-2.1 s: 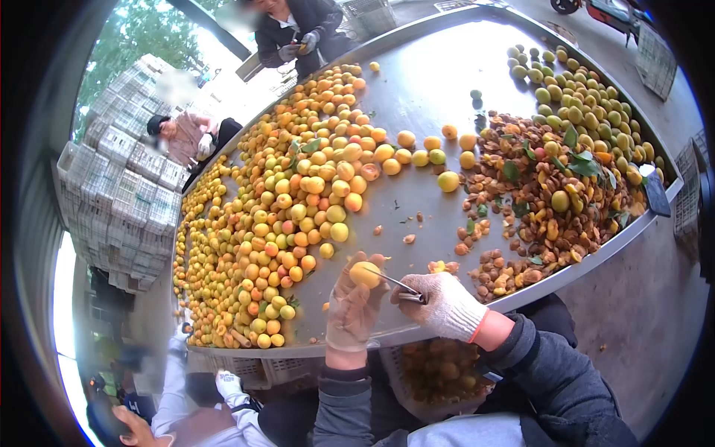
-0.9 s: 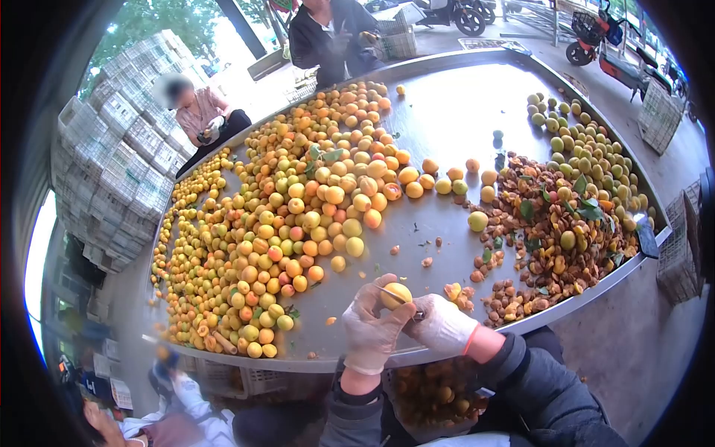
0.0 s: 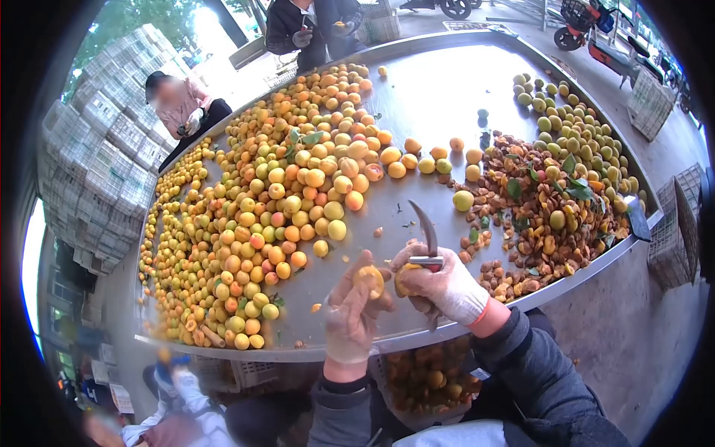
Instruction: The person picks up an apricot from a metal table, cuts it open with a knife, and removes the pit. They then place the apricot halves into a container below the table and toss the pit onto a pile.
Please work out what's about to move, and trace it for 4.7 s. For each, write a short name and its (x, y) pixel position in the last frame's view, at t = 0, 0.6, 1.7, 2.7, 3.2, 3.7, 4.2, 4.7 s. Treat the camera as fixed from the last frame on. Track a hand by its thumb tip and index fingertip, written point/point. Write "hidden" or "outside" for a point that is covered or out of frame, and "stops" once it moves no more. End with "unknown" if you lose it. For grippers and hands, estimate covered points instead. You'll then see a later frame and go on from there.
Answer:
curved knife with red end: (431, 255) (488, 242) (399, 285) (425, 266) (417, 287) (489, 219) (504, 216) (525, 223)
orange-yellow apricot: (380, 280) (404, 296) (384, 284) (390, 282) (393, 281) (392, 294) (411, 291) hidden
left hand: (364, 284)/(366, 256) (390, 282)/(408, 273) (370, 277)/(372, 262) (409, 289)/(410, 268) (387, 281)/(387, 266) (397, 271)/(392, 262) (423, 296)/(411, 286) (334, 253)/(321, 241)
right hand: (402, 280)/(396, 275) (450, 232)/(447, 215) (393, 293)/(389, 275) (413, 279)/(412, 265) (413, 293)/(406, 281) (472, 230)/(475, 202) (485, 227)/(482, 211) (519, 199)/(504, 203)

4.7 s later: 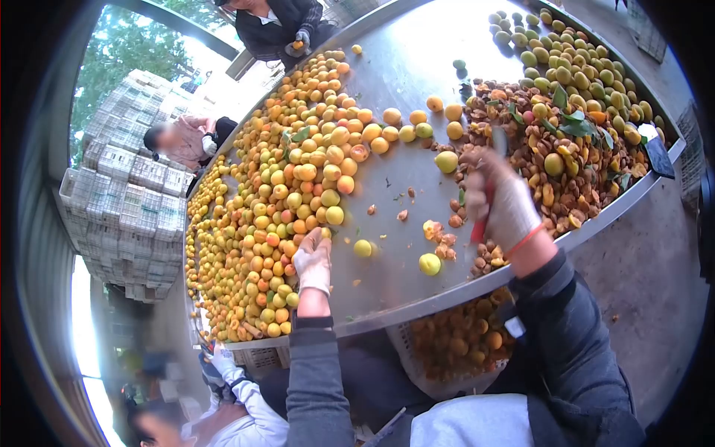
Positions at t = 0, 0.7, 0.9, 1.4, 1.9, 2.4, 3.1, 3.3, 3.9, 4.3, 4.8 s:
curved knife with red end: (494, 179) (419, 218) (394, 258) (385, 248) (485, 172) (502, 165) (386, 260) (377, 263) (387, 263) stops
yellow-green apricot: (446, 161) (446, 161) (446, 161) (446, 161) (446, 161) (437, 173) (346, 247) (345, 249) (354, 254) (365, 256) (361, 262)
greenish-yellow apricot: (324, 234) (345, 235) (348, 256) (347, 253) (366, 172) stops
left hand: (328, 239)/(318, 230) (340, 249)/(332, 223) (328, 267)/(325, 239) (318, 261)/(326, 238) (392, 208)/(383, 186) (439, 176)/(431, 161) (333, 253)/(349, 232) (326, 256)/(347, 233) (354, 258)/(349, 234) (385, 261)/(356, 237) (386, 267)/(353, 245)
right hand: (479, 153)/(466, 161) (399, 236)/(393, 232) (381, 273)/(375, 268) (369, 265)/(365, 259) (454, 178)/(447, 172) (471, 169)/(465, 162) (383, 274)/(377, 271) (373, 280)/(368, 273) (383, 272)/(377, 270) (388, 274)/(386, 271) (380, 283)/(379, 276)

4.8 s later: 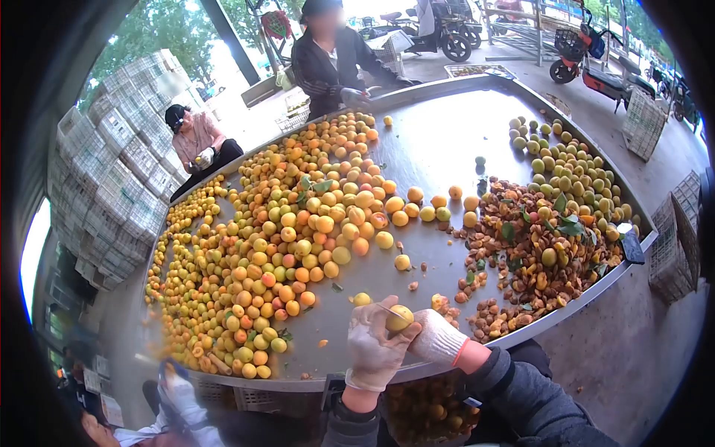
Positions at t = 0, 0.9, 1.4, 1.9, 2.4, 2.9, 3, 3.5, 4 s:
curved knife with red end: (404, 320) (413, 325) (407, 324) (396, 323) (442, 296) (420, 307) (419, 304) (489, 278) (479, 272)
yellow-green apricot: (399, 318) (397, 313) (390, 313) (399, 322) (394, 318) (379, 318) (372, 318) (408, 329) (421, 334)
left hand: (422, 325)/(393, 302) (402, 320)/(392, 295) (402, 317)/(390, 297) (421, 329)/(400, 302) (403, 321)/(379, 297) (388, 316)/(373, 302) (339, 307)/(359, 296) (389, 308)/(416, 316) (403, 309)/(418, 307)
right hand: (397, 341)/(395, 335) (399, 331)/(396, 328) (397, 336)/(397, 336) (397, 365)/(385, 350) (416, 317)/(411, 309) (396, 315)/(391, 314) (398, 316)/(392, 312) (455, 268)/(454, 254) (449, 264)/(447, 254)

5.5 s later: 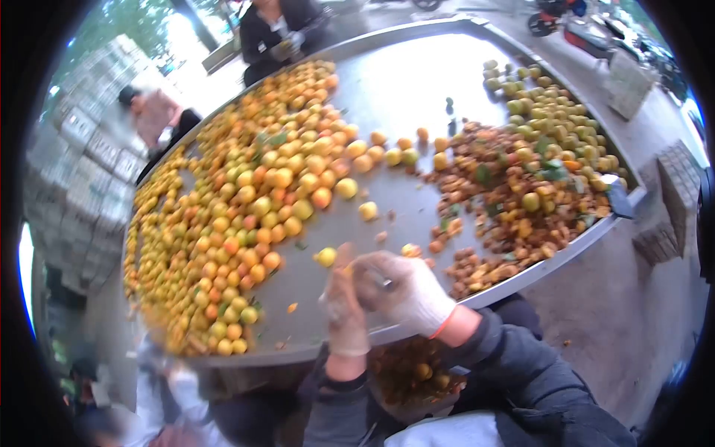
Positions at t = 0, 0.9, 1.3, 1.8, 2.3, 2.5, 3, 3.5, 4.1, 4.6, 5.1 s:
curved knife with red end: (387, 284) (367, 277) (380, 279) (370, 298) (469, 210) (477, 210) (514, 205) (540, 192) (546, 196) (424, 265) (377, 287)
yellow-green apricot: hidden hidden (347, 270) (357, 275) (392, 299) (395, 298) (435, 357) hidden hidden hidden hidden
small golden apricot: (440, 161) (440, 161) (440, 161) (440, 161) (440, 161) (440, 161) (440, 161) (440, 161) (440, 166) (372, 267) (340, 269)
left hand: (337, 272)/(343, 254) (352, 265)/(352, 250) (339, 271)/(352, 255) (345, 272)/(356, 259) (400, 301)/(389, 284) (404, 304)/(387, 286) (445, 363)/(432, 337) (363, 205)/(350, 190) (450, 170)/(436, 156) (370, 279)/(371, 242) (321, 275)/(328, 250)
right hand: (362, 286)/(359, 267) (364, 285)/(372, 266) (357, 287)/(362, 268) (378, 295)/(364, 285) (440, 213)/(438, 200) (450, 215)/(447, 201) (490, 203)/(484, 197) (518, 184)/(506, 178) (525, 192)/(513, 184) (413, 274)/(404, 267) (367, 300)/(360, 294)

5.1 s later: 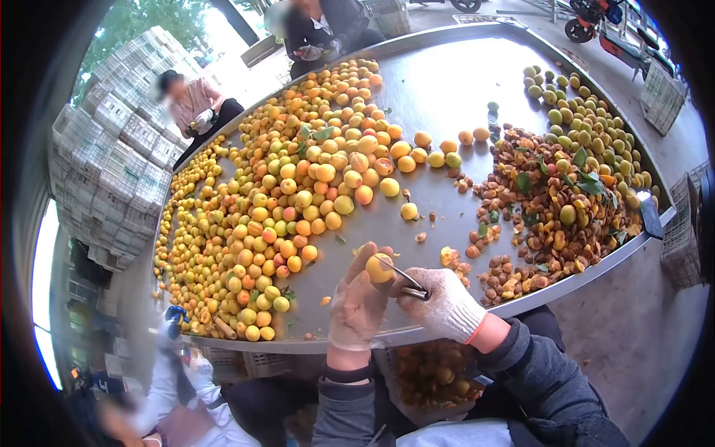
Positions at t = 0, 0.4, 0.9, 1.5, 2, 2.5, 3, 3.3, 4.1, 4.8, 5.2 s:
curved knife with red end: (414, 287) (427, 269) (416, 290) (410, 291) (412, 291) (410, 293) (403, 287) (409, 290) (433, 262) (514, 238) (510, 261)
small golden apricot: (380, 267) (371, 273) (380, 270) (387, 278) (389, 278) (391, 278) (390, 279) (393, 276) (406, 272) (409, 293) (427, 297)
left hand: (361, 272)/(370, 247) (353, 275)/(361, 248) (357, 270)/(384, 254) (365, 276)/(390, 260) (400, 286)/(393, 258) (402, 287)/(389, 256) (410, 290)/(386, 258) (410, 290)/(385, 258) (412, 284)/(404, 254) (379, 274)/(419, 264) (407, 277)/(435, 273)
right hand: (403, 300)/(397, 293) (413, 291)/(406, 288) (403, 302)/(398, 294) (400, 303)/(395, 291) (404, 299)/(398, 295) (404, 293)/(394, 286) (394, 299)/(386, 290) (400, 291)/(393, 280) (408, 281)/(410, 262) (481, 223)/(474, 204) (469, 240)/(464, 225)

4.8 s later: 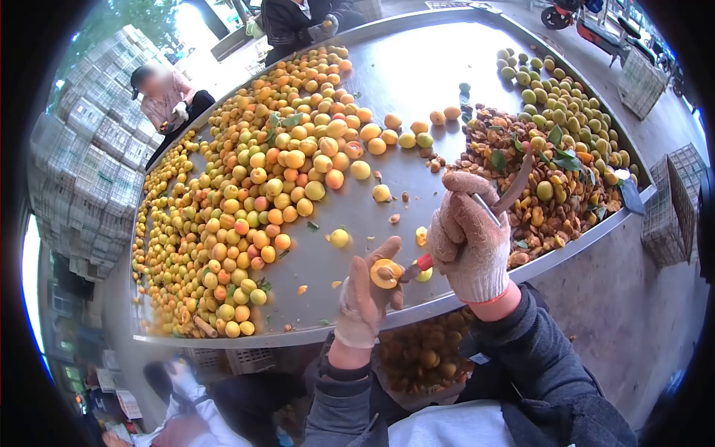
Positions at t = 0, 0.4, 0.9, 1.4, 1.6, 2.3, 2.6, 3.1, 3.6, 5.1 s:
curved knife with red end: (492, 210) (489, 233) (465, 212) (463, 201) (459, 205) (428, 136) (393, 140) (420, 176) (393, 267) (390, 266)
small golden apricot: (385, 274) (404, 277) (398, 282) (373, 262) (351, 260) (339, 267) (357, 268) hidden hidden hidden
yellow apricot: (407, 140) (407, 140) (407, 140) (407, 140) (407, 140) (407, 140) (403, 155) (391, 202) (345, 255) (373, 260)
left hand: (353, 255)/(393, 244) (381, 257)/(411, 253) (381, 250)/(400, 245) (368, 251)/(371, 235) (366, 256)/(353, 234) (346, 254)/(340, 241) (376, 254)/(356, 236) (421, 314)/(416, 273) (329, 260)/(341, 238) (391, 270)/(368, 244)
right hand: (456, 196)/(447, 177) (443, 213)/(438, 198) (429, 205)/(421, 191) (437, 191)/(432, 179) (427, 204)/(420, 195) (427, 144)/(427, 135) (406, 139)/(402, 131) (399, 206)/(396, 191) (379, 284)/(369, 275) (374, 283)/(372, 279)

